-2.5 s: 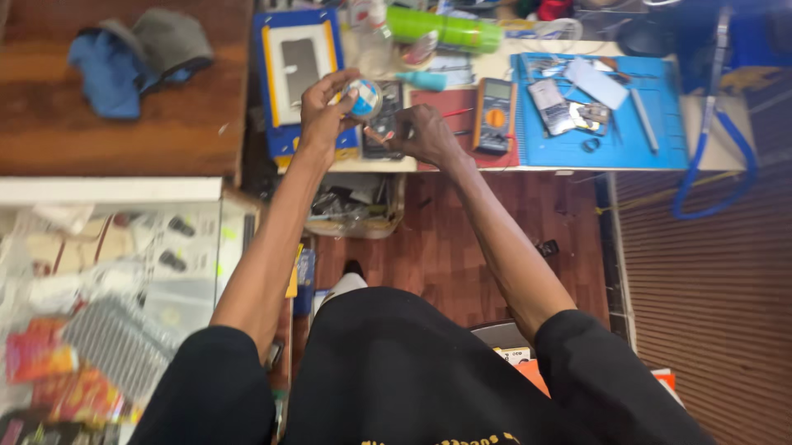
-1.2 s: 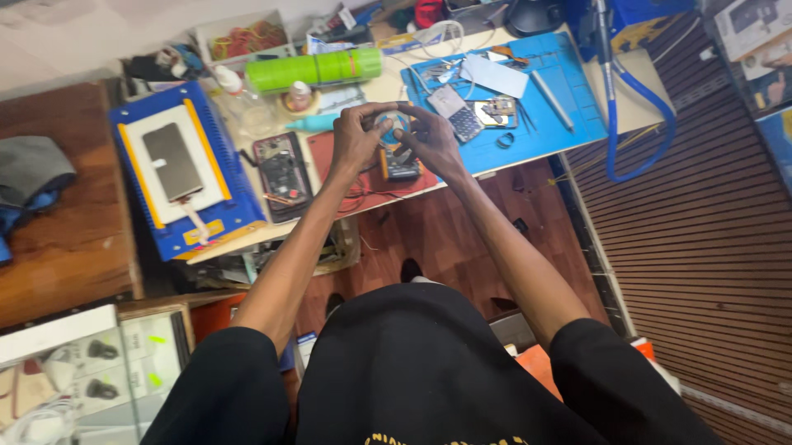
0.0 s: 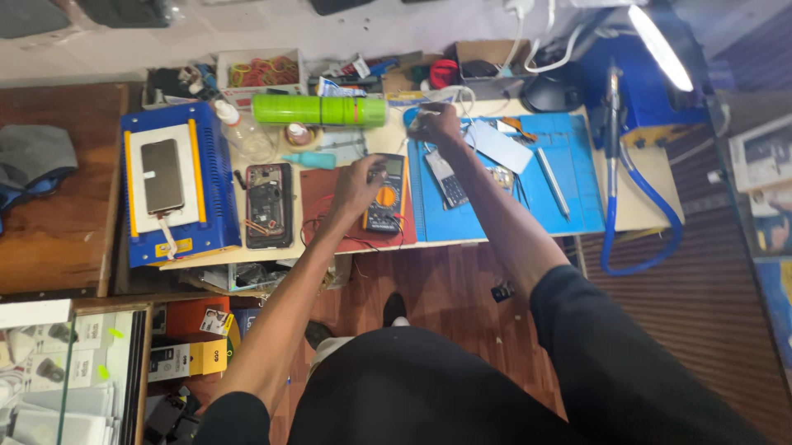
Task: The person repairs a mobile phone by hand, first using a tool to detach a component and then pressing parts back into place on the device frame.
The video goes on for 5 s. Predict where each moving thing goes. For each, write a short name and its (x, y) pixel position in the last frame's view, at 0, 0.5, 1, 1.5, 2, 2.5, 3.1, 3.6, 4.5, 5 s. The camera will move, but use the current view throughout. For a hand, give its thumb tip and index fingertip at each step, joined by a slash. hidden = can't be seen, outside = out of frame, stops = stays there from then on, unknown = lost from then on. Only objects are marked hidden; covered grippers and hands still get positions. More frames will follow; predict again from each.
phone display panel with flex cable: (162, 176) (162, 176) (162, 176) (167, 173) (161, 166) (136, 146) (128, 190) (171, 196) (224, 175) (249, 180)
left hand: (384, 174)/(383, 159) (219, 198)/(218, 192) (134, 208)/(90, 205) (147, 194)/(97, 176) (150, 179)/(116, 166) (107, 170)/(91, 167) (13, 198)/(66, 189) (47, 224)/(106, 207) (100, 203)/(113, 175) (116, 201)/(154, 167)
right hand: (418, 112)/(421, 103) (307, 145)/(298, 139) (148, 210)/(137, 205) (164, 217)/(154, 209) (185, 237)/(180, 228) (170, 265)/(181, 243) (168, 283)/(154, 254) (161, 279)/(159, 260) (169, 225)/(166, 205) (207, 214)/(212, 208)

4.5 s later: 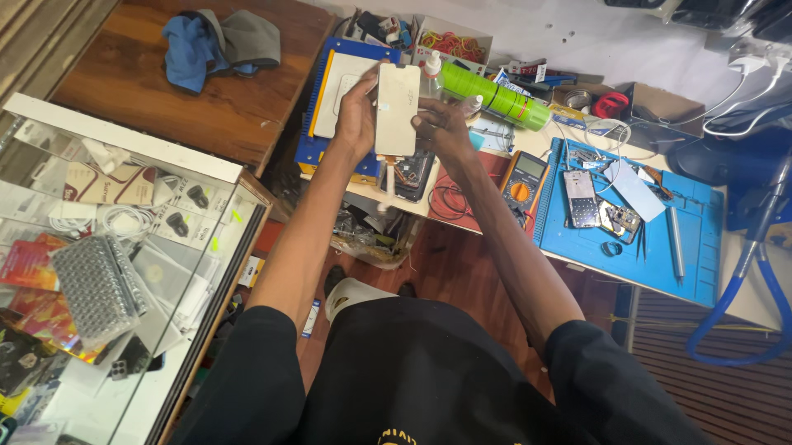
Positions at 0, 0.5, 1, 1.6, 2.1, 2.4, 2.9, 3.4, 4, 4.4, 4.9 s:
phone display panel with flex cable: (397, 110) (412, 124) (436, 139) (464, 156) (561, 202) (626, 259) (604, 275) (580, 264) (580, 264) hidden hidden
left hand: (373, 77)/(387, 61) (394, 80)/(428, 69) (439, 89)/(470, 87) (496, 102)/(512, 120) (621, 151)/(635, 168) (680, 223)/(678, 216) (676, 258)/(667, 252) (667, 236)/(660, 237) (616, 160)/(607, 163) (514, 87)/(510, 86) (513, 90)/(506, 100)
right hand: (414, 119)/(412, 103) (443, 125)/(439, 124) (486, 100)/(485, 93) (521, 116)/(517, 115) (619, 198)/(622, 193) (697, 260)/(703, 256) (705, 269)/(712, 266) (732, 253)/(734, 254) (671, 163)/(671, 174) (556, 103)/(557, 85) (489, 38)/(488, 41)

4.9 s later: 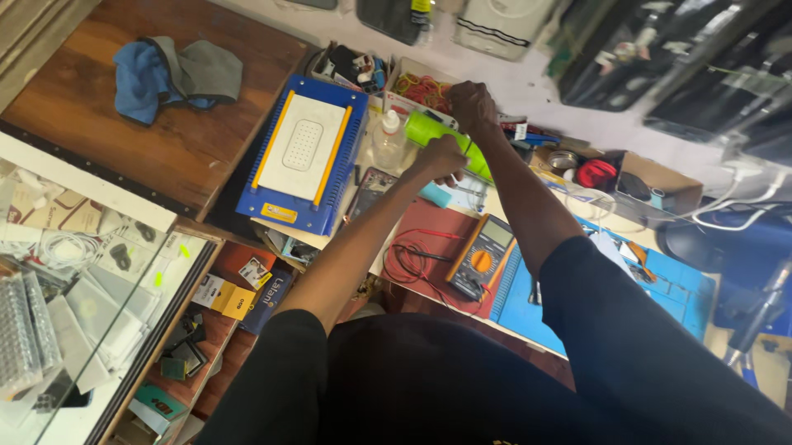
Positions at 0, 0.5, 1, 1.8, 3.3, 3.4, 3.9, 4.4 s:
red rubber band: hidden hidden hidden hidden (444, 54) (447, 55) (449, 71) (567, 184)
left hand: (467, 161)/(459, 170) (466, 147)/(462, 156) (430, 90)/(435, 88) (456, 120)/(457, 124) (446, 111)/(452, 108) (447, 111)/(452, 108) (445, 92)/(430, 73) (569, 170)/(566, 169)
right hand: (451, 99)/(451, 101) (452, 91)/(450, 87) (457, 83)/(456, 79) (450, 89)/(453, 83) (444, 59)/(447, 56) (446, 57)/(451, 54) (453, 66)/(451, 61) (574, 191)/(573, 187)

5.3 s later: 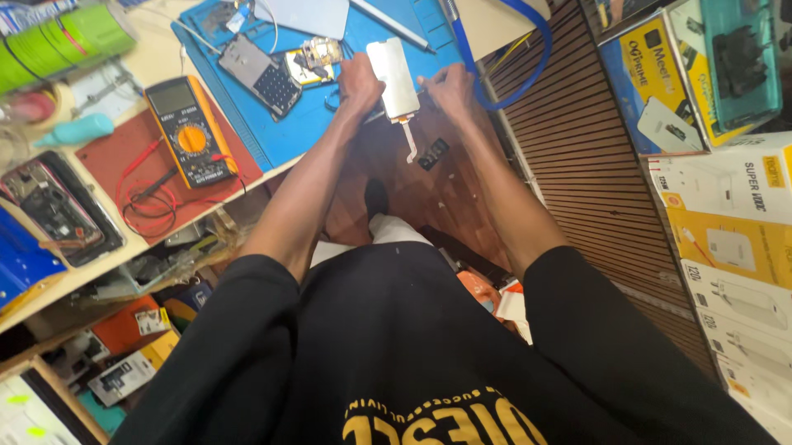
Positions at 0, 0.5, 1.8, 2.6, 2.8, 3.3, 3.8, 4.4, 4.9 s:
phone display panel with flex cable: (392, 77) (392, 74) (375, 25) (377, 21) (381, 25) (394, 68) (402, 71) (407, 88) (398, 62)
red rubber band: hidden hidden hidden hidden hidden (427, 34) (436, 30) (449, 23) (414, 44)
left hand: (381, 82)/(369, 68) (377, 88)/(366, 74) outside outside/(408, 1) outside (376, 21)/(416, 31) (402, 46)/(420, 35) (419, 62)/(418, 69) (391, 33)/(420, 50)
right hand: (417, 81)/(435, 85) (412, 93)/(426, 87) (402, 66)/(414, 57) (396, 71)/(407, 69) (400, 76)/(411, 75) (420, 39)/(427, 31) (432, 45)/(435, 41) (440, 45)/(443, 24) (449, 49)/(452, 85)

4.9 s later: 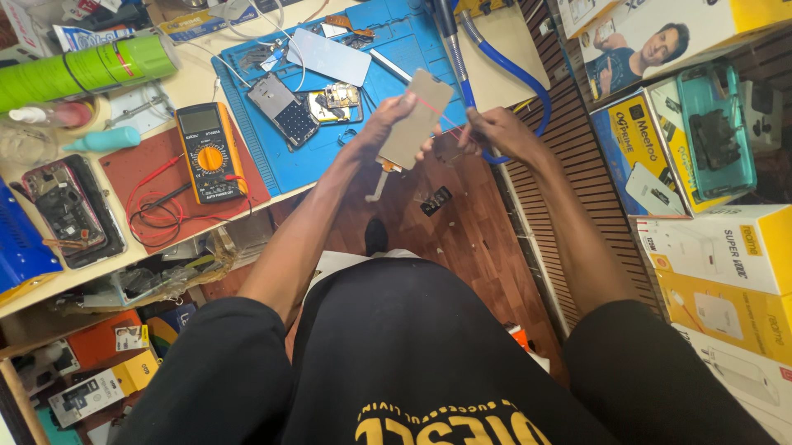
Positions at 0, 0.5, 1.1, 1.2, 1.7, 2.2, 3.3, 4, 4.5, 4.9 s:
phone display panel with flex cable: (416, 120) (434, 115) (455, 110) (451, 112) (440, 103) (425, 100) (428, 72) stops
red rubber band: (431, 106) (455, 97) (458, 95) (455, 96) (442, 100) hidden (422, 55) stops
left hand: (412, 96)/(435, 111) (436, 92)/(455, 99) (438, 120)/(445, 97) (442, 113)/(441, 93) (447, 112)/(419, 66) (403, 83)/(390, 72) (384, 91)/(388, 89) (289, 402)/(300, 412) (309, 396)/(321, 407) (247, 294)/(259, 310)
right hand: (461, 113)/(461, 143) (532, 69)/(502, 111) (463, 107)/(459, 89) (459, 108)/(459, 94) (474, 84)/(473, 68) (440, 108)/(445, 81) (407, 103)/(404, 94) (500, 351)/(502, 348) (478, 312)/(482, 307) (439, 232)/(454, 231)

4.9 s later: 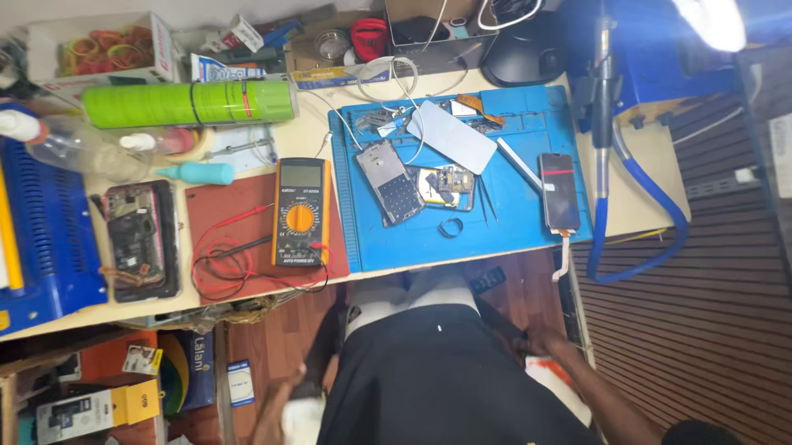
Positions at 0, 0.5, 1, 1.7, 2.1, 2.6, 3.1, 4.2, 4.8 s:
grey keypad phone housing: (390, 182) (390, 182) (390, 182) (406, 154) (405, 160) (401, 172) (397, 173) (407, 177) (412, 183)
thin white cable: (343, 121) (343, 121) (343, 105) (344, 74) (346, 87) (343, 93) (326, 75) (343, 121) (343, 121)
left hand: (304, 353)/(306, 370) (370, 215)/(359, 245) (413, 108)/(412, 105) (413, 129)/(416, 122) (417, 128)/(418, 124) (413, 127)/(414, 122) (373, 120)/(371, 117) (408, 147)/(382, 129) (413, 149)/(414, 127)
right hand: (515, 349)/(530, 352) (465, 239)/(463, 242) (418, 103)/(416, 98) (421, 146)/(416, 139) (425, 148)/(423, 145) (420, 148)/(422, 147) (418, 147)/(419, 140) (488, 96)/(489, 98) (481, 174)/(485, 147)

